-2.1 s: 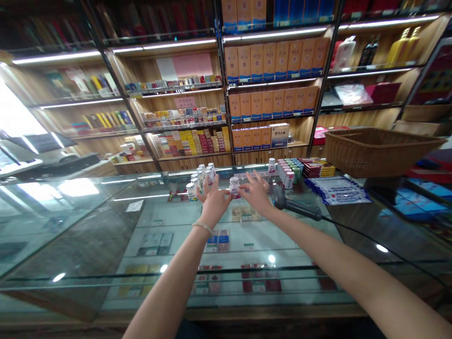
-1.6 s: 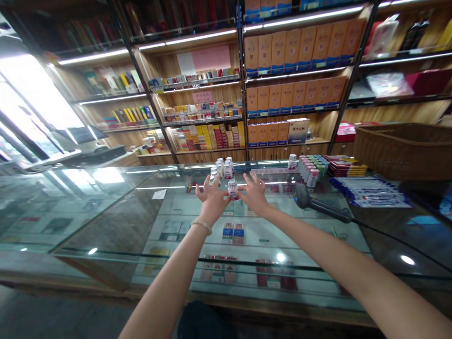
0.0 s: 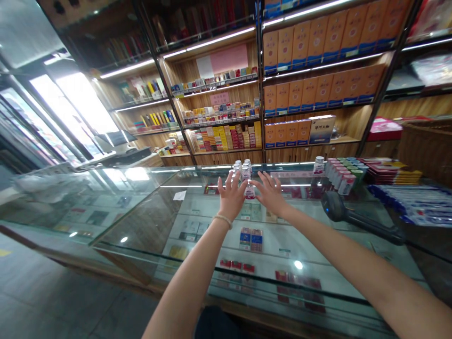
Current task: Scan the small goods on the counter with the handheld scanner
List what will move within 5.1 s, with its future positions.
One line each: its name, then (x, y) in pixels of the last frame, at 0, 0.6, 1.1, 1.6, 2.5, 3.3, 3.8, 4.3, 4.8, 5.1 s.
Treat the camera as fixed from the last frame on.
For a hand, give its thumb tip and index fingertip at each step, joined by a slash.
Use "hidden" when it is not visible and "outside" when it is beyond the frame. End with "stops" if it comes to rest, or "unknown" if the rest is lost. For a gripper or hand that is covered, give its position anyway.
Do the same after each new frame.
white gum bottle with pink label: (249, 190) (246, 184) (245, 177) stops
left hand: (243, 195)/(247, 183) (240, 189)/(244, 178) (243, 187)/(242, 174) (242, 187)/(243, 172) (245, 183)/(242, 165) (290, 185)/(286, 167) (302, 188)/(299, 174) (303, 194)/(302, 179) stops
right hand: (258, 195)/(250, 183) (255, 189)/(248, 177) (253, 186)/(246, 173) (252, 185)/(246, 173) (253, 180)/(251, 165) (313, 175)/(311, 161) (341, 183)/(337, 172) (340, 187)/(336, 177) (342, 188)/(337, 177) (345, 181)/(340, 173)

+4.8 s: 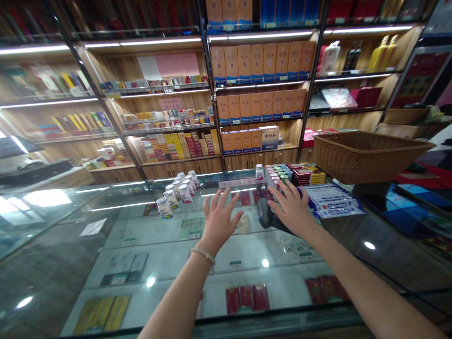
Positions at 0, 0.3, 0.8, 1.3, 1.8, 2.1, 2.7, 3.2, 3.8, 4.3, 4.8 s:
white gum bottle with pink label: (259, 173) (259, 173) (259, 173) (259, 173) (259, 173) (254, 172) (258, 191) (264, 195) (259, 198) (252, 202) (246, 202)
left hand: (239, 212)/(238, 196) (240, 212)/(240, 197) (236, 210)/(237, 196) (238, 211)/(239, 198) (238, 212)/(239, 198) (238, 212)/(239, 197) (239, 209)/(236, 194) (241, 209)/(239, 195) (254, 212)/(245, 199) (256, 213)/(245, 207) (243, 210)/(241, 205)
right hand: (271, 200)/(268, 189) (273, 193)/(271, 185) (258, 174)/(259, 164) (258, 171)/(259, 162) (257, 171)/(258, 167) (252, 170)/(254, 166) (256, 179)/(260, 180) (263, 182)/(265, 184) (258, 182)/(263, 187) (250, 189)/(258, 192) (259, 196)/(253, 186)

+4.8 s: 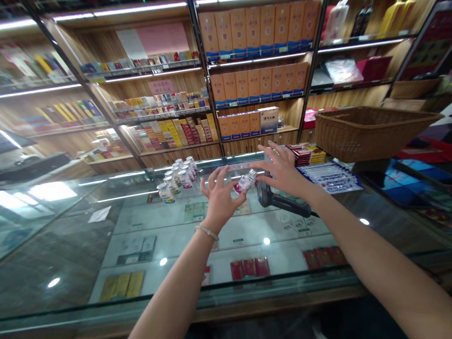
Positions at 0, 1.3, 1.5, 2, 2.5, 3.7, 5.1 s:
white gum bottle with pink label: (244, 183) (243, 177) (241, 178) (242, 179) (235, 178) stops
black handheld barcode scanner: (278, 201) (278, 201) (278, 201) (274, 196) (276, 177) (271, 199) (274, 197)
left hand: (241, 191)/(240, 187) (239, 188)/(233, 179) (237, 187)/(232, 179) (237, 189)/(233, 180) (232, 187)/(228, 179) stops
right hand: (257, 177)/(250, 167) (257, 181)/(260, 159) (263, 206)/(272, 174) (269, 206)/(273, 191) (273, 188)/(272, 180) (268, 212)/(262, 200) (275, 205)/(273, 193)

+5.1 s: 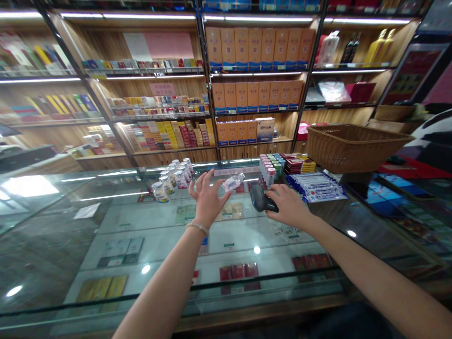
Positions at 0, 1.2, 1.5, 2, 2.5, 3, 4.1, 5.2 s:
white gum bottle with pink label: (233, 183) (232, 180) (230, 177) (226, 180) (221, 181) (216, 179) (179, 197) (180, 197)
left hand: (228, 192)/(224, 183) (228, 190)/(223, 180) (230, 187)/(221, 178) (230, 190)/(224, 185) (226, 187)/(217, 185) (224, 186)/(212, 183) (167, 205)/(164, 194) (172, 208)/(172, 191)
right hand: (267, 209)/(266, 198) (240, 170)/(240, 174) (235, 169)/(236, 165) (231, 174)/(226, 169) (222, 172)/(227, 170) (216, 170)/(220, 169) (177, 194)/(182, 189) (188, 204)/(185, 188)

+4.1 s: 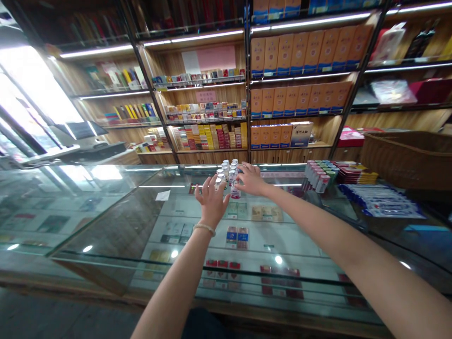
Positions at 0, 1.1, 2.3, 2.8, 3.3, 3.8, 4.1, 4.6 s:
left hand: (227, 194)/(226, 184) (229, 197)/(230, 182) (226, 188)/(230, 178) (227, 188)/(228, 174) (228, 189)/(226, 170) (234, 179)/(231, 162) (247, 175)/(243, 157) (278, 177)/(273, 159)
right hand: (235, 186)/(237, 182) (241, 196)/(239, 182) (237, 188)/(235, 176) (236, 190)/(235, 176) (235, 186)/(234, 172) (245, 175)/(245, 159) (261, 170)/(262, 154) (300, 174)/(298, 158)

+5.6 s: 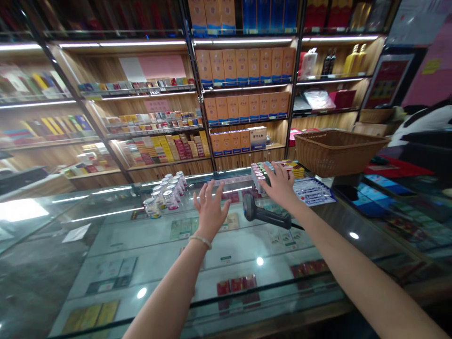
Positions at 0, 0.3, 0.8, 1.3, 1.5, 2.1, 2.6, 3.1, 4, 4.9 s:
slim pink and white candy pack: (258, 185) (258, 185) (258, 185) (260, 185) (261, 186) (247, 182) (237, 194) (235, 193) (237, 193) (229, 193)
left hand: (227, 200)/(223, 184) (226, 199)/(221, 184) (228, 201)/(224, 186) (227, 201)/(223, 186) (227, 201)/(223, 186) (231, 201)/(226, 187) (233, 203)/(228, 195) (228, 200)/(224, 193) (232, 204)/(225, 191) (222, 199)/(220, 196)
right hand: (261, 179)/(263, 165) (265, 183)/(263, 168) (265, 186)/(261, 177) (266, 186)/(263, 184) (264, 184)/(264, 183) (255, 178)/(257, 180) (243, 189)/(246, 190) (247, 193)/(248, 178) (250, 190)/(247, 188) (247, 222)/(252, 186)

